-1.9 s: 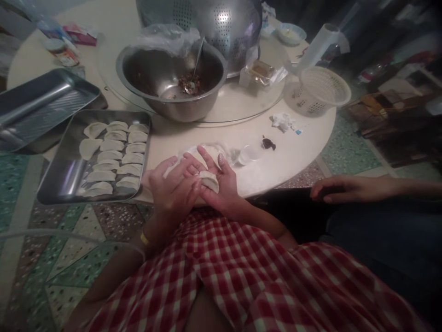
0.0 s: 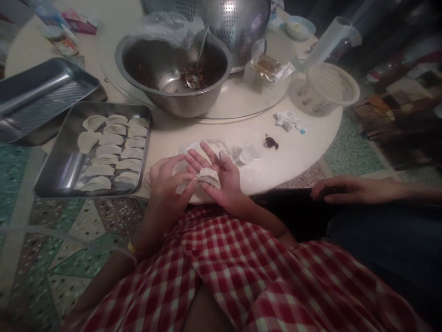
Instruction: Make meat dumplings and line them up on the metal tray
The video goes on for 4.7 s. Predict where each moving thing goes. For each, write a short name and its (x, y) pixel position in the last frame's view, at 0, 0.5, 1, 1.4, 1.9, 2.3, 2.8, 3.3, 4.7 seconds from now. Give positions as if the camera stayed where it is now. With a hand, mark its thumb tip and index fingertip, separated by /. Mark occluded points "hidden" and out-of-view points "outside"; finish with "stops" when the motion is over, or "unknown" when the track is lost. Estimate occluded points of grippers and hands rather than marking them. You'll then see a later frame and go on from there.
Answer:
folded crescent dumpling: (209, 177) (210, 179) (210, 180) (206, 186) (204, 188) (203, 189) (204, 181) (179, 181) (79, 160)
left hand: (196, 180)/(195, 180) (195, 183)/(196, 178) (198, 185)/(199, 176) (199, 189)/(203, 183) (202, 191)/(207, 189) (204, 193)/(207, 190) (193, 188)/(195, 178) (175, 182)/(175, 172) (75, 158)/(75, 163)
right hand: (216, 153)/(200, 144) (217, 154)/(201, 145) (217, 155)/(200, 146) (211, 158)/(191, 152) (208, 160)/(187, 155) unknown

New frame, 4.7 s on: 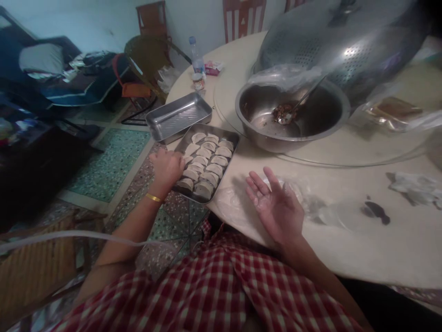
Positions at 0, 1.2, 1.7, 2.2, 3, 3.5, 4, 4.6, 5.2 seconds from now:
round dumpling wrapper: hidden (282, 194) (285, 193) (283, 190) (292, 166) (279, 164) stops
left hand: (185, 159)/(182, 161) (279, 187)/(277, 185) (279, 193)/(274, 193) (254, 162)/(274, 170) (271, 142)/(308, 142) (258, 145)/(292, 138) (258, 145)/(293, 141) stops
right hand: (288, 181)/(267, 171) (298, 218)/(289, 207) (299, 212)/(297, 199) (294, 203)/(289, 180) (366, 105)/(353, 106) (322, 71)/(319, 79) (308, 90)/(304, 96) (309, 101)/(303, 108) (304, 104)/(298, 110)

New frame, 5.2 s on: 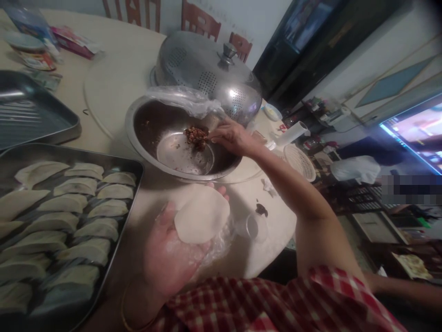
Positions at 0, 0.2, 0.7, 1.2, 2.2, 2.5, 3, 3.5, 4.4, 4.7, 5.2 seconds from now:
round dumpling wrapper: (202, 215) (201, 215) (202, 215) (201, 215) (203, 212) (199, 207) (199, 206) (200, 206) (197, 203) (198, 206) (200, 208)
metal spoon: (207, 137) (210, 133) (211, 134) (209, 146) (230, 179) (237, 190) (239, 203) (240, 199) (242, 178) (217, 130) (213, 127)
dollop of meat filling: hidden hidden hidden (194, 164) (197, 211) (199, 209) (198, 205) (201, 205) (197, 202) (198, 204) (201, 207)
left hand: (174, 198)/(214, 187) (173, 198)/(213, 188) (172, 200)/(213, 189) (174, 200)/(210, 189) (174, 191)/(210, 181) (174, 192)/(209, 183) (178, 192)/(204, 181) stops
right hand: (212, 137)/(207, 140) (217, 131)/(214, 133) (221, 126)/(219, 134) (218, 135)/(215, 138) (255, 158)/(250, 168) (270, 186)/(261, 186) (280, 223)/(267, 221) (280, 222)/(269, 217) (285, 190)/(279, 187) (230, 113)/(228, 123) (263, 107)/(248, 112)

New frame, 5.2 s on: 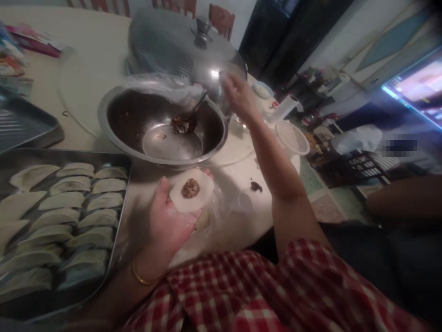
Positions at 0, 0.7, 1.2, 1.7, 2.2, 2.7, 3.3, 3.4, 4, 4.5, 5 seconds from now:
round dumpling wrapper: (191, 191) (220, 219) (225, 216) (218, 209) (217, 208) (220, 210) (220, 213) (221, 214) (225, 217) (222, 217) (230, 228)
dollop of meat filling: (191, 189) (220, 216) (225, 214) (217, 207) (217, 206) (220, 208) (220, 212) (222, 211) (226, 215) (229, 213) (231, 227)
left hand: (167, 179)/(192, 168) (200, 201)/(223, 193) (203, 199)/(227, 190) (195, 194)/(222, 182) (193, 194)/(218, 185) (196, 195)/(225, 186) (192, 198)/(222, 189) (193, 198)/(223, 190) (199, 198)/(229, 194) (202, 199)/(230, 195) (205, 202)/(235, 198)
right hand: (237, 79)/(225, 88) (242, 198)/(239, 196) (242, 220)/(233, 199) (219, 255)/(216, 223) (244, 207)/(238, 200) (221, 249)/(219, 220) (248, 258)/(230, 219) (257, 226)/(242, 204) (247, 207)/(241, 202) (219, 288)/(208, 234) (230, 220)/(214, 210)

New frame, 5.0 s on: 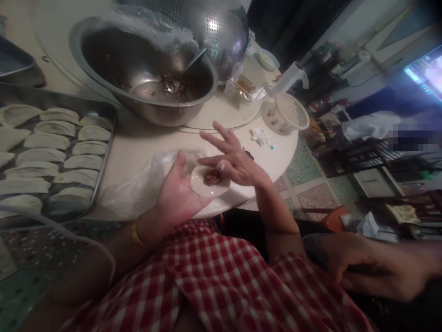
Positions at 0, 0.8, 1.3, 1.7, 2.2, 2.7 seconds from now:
round dumpling wrapper: (210, 179) (212, 180) (213, 178) (205, 172) (198, 166) (196, 172)
dollop of meat filling: (211, 178) (214, 179) (214, 177) (207, 171) (199, 164) hidden
left hand: (186, 151)/(218, 152) (188, 152)/(223, 159) (189, 148)/(219, 156) (179, 146)/(212, 151) (169, 141)/(205, 146) (184, 148)/(214, 151)
right hand: (209, 167)/(197, 163) (243, 158)/(221, 158) (249, 160)/(230, 156) (226, 178)/(217, 164) (226, 188)/(216, 167) (233, 200)/(228, 194)

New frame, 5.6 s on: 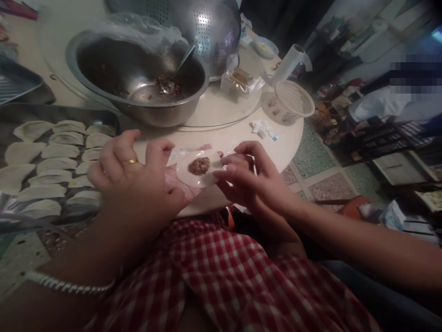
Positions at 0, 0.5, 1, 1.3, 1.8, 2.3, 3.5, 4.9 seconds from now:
round dumpling wrapper: (199, 168) (198, 169) (198, 171) (198, 172) (199, 174) (202, 175) (212, 175) (210, 170)
dollop of meat filling: (200, 166) (200, 168) (199, 170) (200, 170) (202, 174) (206, 176) hidden hidden
left hand: (179, 182)/(169, 149) (180, 183)/(166, 146) (176, 184)/(163, 148) (178, 183)/(165, 149) (183, 188)/(159, 158) (190, 182)/(162, 160) (205, 178)/(207, 178) (204, 176)/(202, 176)
right hand: (226, 166)/(231, 153) (215, 156)/(218, 161) (208, 157)/(211, 161) (210, 160)/(215, 165) (210, 167)/(214, 169) (208, 169)/(210, 173) (215, 185)/(205, 174) (212, 175)/(219, 179)

